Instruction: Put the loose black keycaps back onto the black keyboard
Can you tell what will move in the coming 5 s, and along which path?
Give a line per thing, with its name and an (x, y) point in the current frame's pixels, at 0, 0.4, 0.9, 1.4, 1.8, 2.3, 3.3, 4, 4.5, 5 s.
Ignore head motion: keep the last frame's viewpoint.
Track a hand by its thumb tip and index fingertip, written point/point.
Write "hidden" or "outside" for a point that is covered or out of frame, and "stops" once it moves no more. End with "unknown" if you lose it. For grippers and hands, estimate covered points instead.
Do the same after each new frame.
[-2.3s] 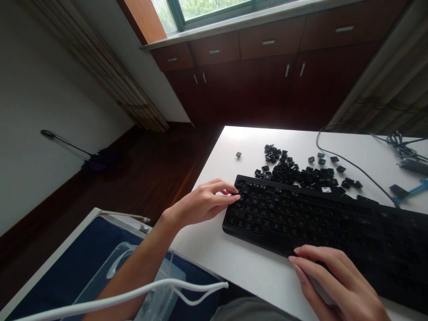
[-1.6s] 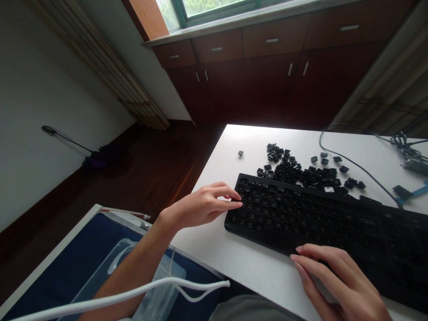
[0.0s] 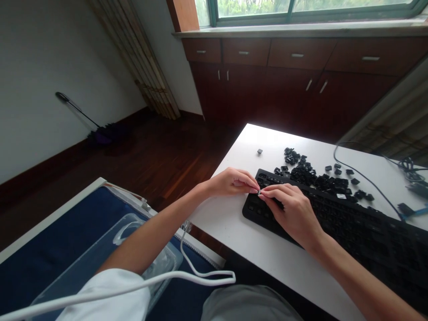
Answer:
black keycap: hidden hidden hidden hidden hidden hidden (291, 154) (310, 155) (293, 159) (262, 157)
left hand: (256, 193)/(262, 191) (257, 195)/(261, 193) (260, 189)/(263, 179) (257, 182)/(260, 176) (264, 166)/(263, 160) (286, 155)/(287, 155) (289, 160)/(287, 158) (305, 159)/(315, 155) (293, 161)/(293, 163) (267, 154)/(268, 152)
right hand: (265, 197)/(262, 197) (266, 202)/(261, 202) (263, 206)/(258, 199) (271, 204)/(261, 195) (342, 203)/(337, 195) (376, 215)/(372, 199) (371, 219)/(364, 206) stops

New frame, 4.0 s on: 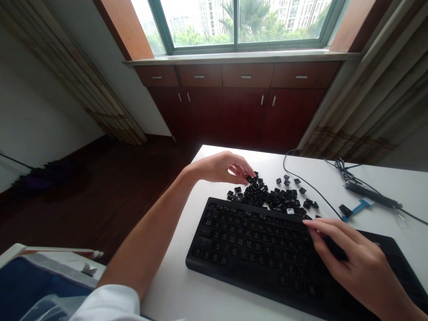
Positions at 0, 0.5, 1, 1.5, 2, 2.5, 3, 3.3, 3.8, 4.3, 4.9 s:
black keycap: (250, 179) (239, 183) (212, 185) (230, 189) (256, 196) (308, 226) (310, 232) (308, 230) (309, 228) (312, 229) (318, 236)
left hand: (246, 184)/(256, 177) (239, 187)/(241, 186) (215, 181)/(218, 178) (214, 189)/(218, 185) (253, 203)/(260, 198) (305, 226)/(311, 218) (310, 230)/(318, 225) (311, 224)/(317, 225) (307, 227)/(317, 222) (307, 237)/(312, 221) (326, 254)/(323, 231)
right hand: (316, 238)/(307, 225) (317, 238)/(308, 225) (318, 239)/(309, 226) (317, 240)/(309, 226) (314, 236)/(309, 220) (314, 237)/(309, 223) (308, 240)/(313, 227) (309, 240)/(316, 231) (311, 239)/(315, 227) (315, 238)/(317, 228) (315, 241)/(323, 234)

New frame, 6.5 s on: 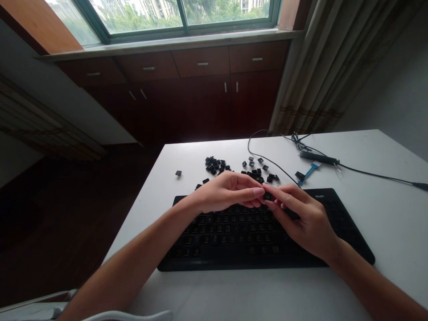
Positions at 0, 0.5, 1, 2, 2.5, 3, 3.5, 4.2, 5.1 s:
black keycap: (267, 196) (270, 194) (267, 198) (268, 196) (269, 199) (265, 199) (268, 199) (253, 224) (181, 268)
left hand: (263, 196)/(269, 193) (266, 199)/(271, 192) (266, 196)/(269, 197) (265, 192)/(271, 189) (266, 200)/(268, 194) (266, 194)/(271, 196) (268, 194)/(273, 198) (251, 231)/(253, 217) (166, 280)/(162, 255)
right hand: (274, 207)/(265, 185) (279, 201)/(264, 182) (271, 209)/(267, 192) (272, 206)/(269, 192) (271, 208)/(270, 196) (270, 209)/(268, 193) (269, 208)/(268, 192) (260, 230)/(253, 220) (187, 272)/(180, 266)

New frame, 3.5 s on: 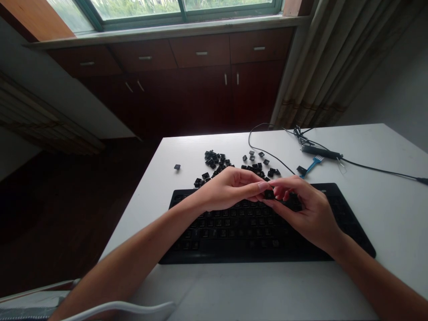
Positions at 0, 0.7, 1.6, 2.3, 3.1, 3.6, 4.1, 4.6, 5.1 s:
black keycap: (268, 193) (252, 219) (179, 261) hidden hidden hidden hidden hidden hidden
left hand: (269, 188)/(273, 192) (250, 225)/(253, 212) (164, 273)/(160, 248) (169, 261)/(172, 234) (185, 241)/(177, 213) (179, 237)/(172, 213) (190, 166)/(192, 157) (184, 175)/(187, 169) (192, 183)/(197, 176)
right hand: (270, 202)/(269, 186) (260, 224)/(253, 214) (185, 265)/(178, 259) (187, 262)/(168, 246) (227, 260)/(208, 240) (242, 258)/(225, 253) (271, 210)/(264, 201) (272, 198)/(267, 188) (257, 190)/(251, 182)

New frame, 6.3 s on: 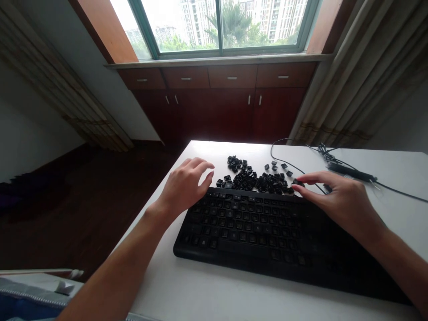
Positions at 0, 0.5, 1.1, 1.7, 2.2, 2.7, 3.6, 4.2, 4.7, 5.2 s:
black keycap: (296, 182) (280, 160) (258, 160) (257, 161) (257, 161) hidden hidden hidden hidden hidden
left hand: (212, 174)/(215, 169) (216, 177)/(219, 175) (216, 178)/(218, 177) (216, 177)/(217, 178) (215, 177)/(217, 177) (215, 177)/(217, 177) (219, 182)/(220, 182) (216, 181)/(216, 181) (217, 179)/(215, 182) (220, 180)/(219, 182)
right hand: (299, 187)/(298, 181) (282, 163)/(279, 156) (258, 160)/(257, 157) (267, 164)/(271, 167) (264, 163)/(268, 166) (247, 184)/(243, 179) (244, 187)/(240, 181) (240, 188)/(236, 177) (254, 190)/(239, 172) (242, 189)/(233, 175)

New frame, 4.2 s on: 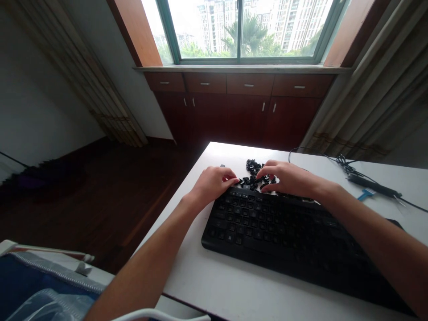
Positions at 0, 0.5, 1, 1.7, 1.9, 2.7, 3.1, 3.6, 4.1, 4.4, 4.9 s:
black keycap: hidden hidden hidden hidden hidden hidden hidden (236, 176) (241, 170) (240, 171) (221, 177)
left hand: (238, 181)/(237, 181) (240, 180)/(236, 182) (243, 180)/(239, 182) (242, 177)/(236, 182) (242, 173)/(233, 185) (241, 171)/(235, 184) (240, 172)/(234, 183) (236, 165)/(235, 175) (242, 174)/(242, 168) (245, 175)/(241, 169) (224, 181)/(221, 177)
right hand: (262, 189)/(257, 179) (275, 193)/(260, 175) (262, 191)/(253, 177) (250, 188)/(248, 177) (252, 190)/(246, 175) (245, 188)/(242, 175) (238, 186)/(239, 176) (238, 179)/(236, 175) (245, 171)/(242, 170) (247, 170)/(243, 170) (251, 179)/(249, 177)

